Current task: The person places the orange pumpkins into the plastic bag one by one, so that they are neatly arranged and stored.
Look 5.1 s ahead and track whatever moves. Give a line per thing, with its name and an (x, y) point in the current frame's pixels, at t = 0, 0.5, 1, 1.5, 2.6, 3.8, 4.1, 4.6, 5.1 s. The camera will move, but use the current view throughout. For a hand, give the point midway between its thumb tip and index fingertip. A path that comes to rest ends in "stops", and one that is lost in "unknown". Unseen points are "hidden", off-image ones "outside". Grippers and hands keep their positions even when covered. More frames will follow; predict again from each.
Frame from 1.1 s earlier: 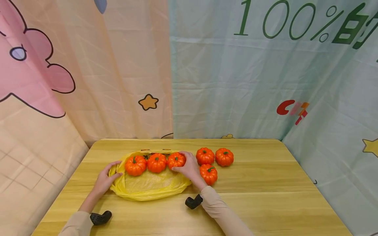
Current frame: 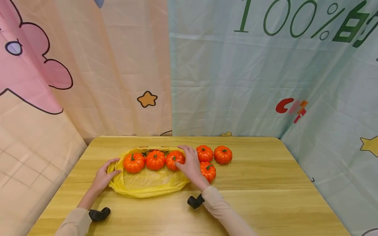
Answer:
small orange pumpkin: (207, 172) (207, 172) (207, 172) (207, 172) (206, 172) (203, 168) (200, 166) (187, 166) (171, 170)
right hand: (174, 155) (186, 152) (201, 158) (206, 167) (205, 173) (202, 169) (198, 166) (186, 166) (169, 169)

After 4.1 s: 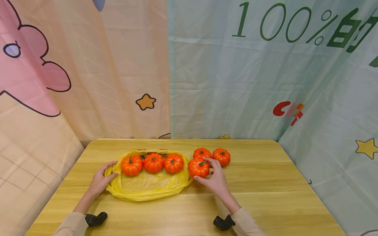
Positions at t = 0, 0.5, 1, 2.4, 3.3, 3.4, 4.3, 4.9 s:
small orange pumpkin: (198, 168) (186, 168) (170, 172) (143, 178) (133, 184) (132, 184) (128, 185) (127, 186)
right hand: (197, 168) (184, 168) (168, 172) (139, 178) (130, 185) (129, 185) (125, 186) (126, 186)

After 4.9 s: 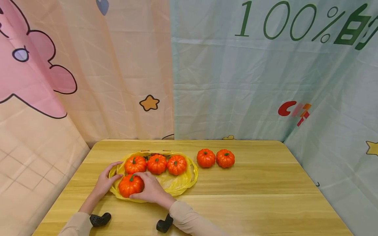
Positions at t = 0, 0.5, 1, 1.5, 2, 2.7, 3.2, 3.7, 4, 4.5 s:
right hand: (129, 187) (139, 183) (157, 172) (178, 165) (198, 161) (221, 156) (226, 155) (226, 158) stops

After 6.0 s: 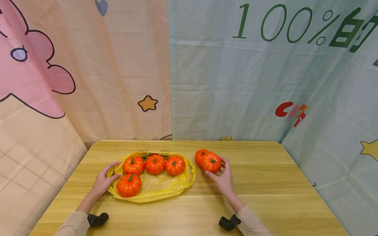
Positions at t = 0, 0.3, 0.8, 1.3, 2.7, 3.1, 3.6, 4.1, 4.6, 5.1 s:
small orange pumpkin: (211, 163) (205, 165) (194, 164) (182, 164) (156, 178) (154, 180) (153, 182) stops
right hand: (212, 164) (206, 166) (194, 166) (182, 166) (155, 179) (153, 181) (152, 183) (152, 184) (154, 183) (162, 179)

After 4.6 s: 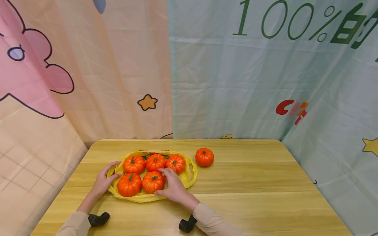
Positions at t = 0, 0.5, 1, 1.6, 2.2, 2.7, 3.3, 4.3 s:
right hand: (154, 182) (163, 178) (182, 171) (199, 156) (203, 155) (204, 157) (203, 157) (201, 162)

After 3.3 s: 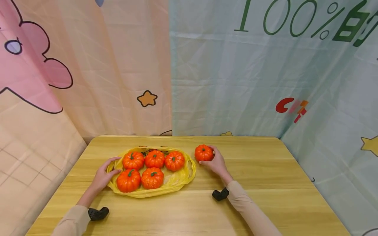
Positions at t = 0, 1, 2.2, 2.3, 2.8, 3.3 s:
small orange pumpkin: (204, 154) (201, 159) (173, 172) (173, 173) (173, 177) (174, 178)
right hand: (203, 154) (200, 159) (174, 174) (173, 175) (173, 179) (173, 181)

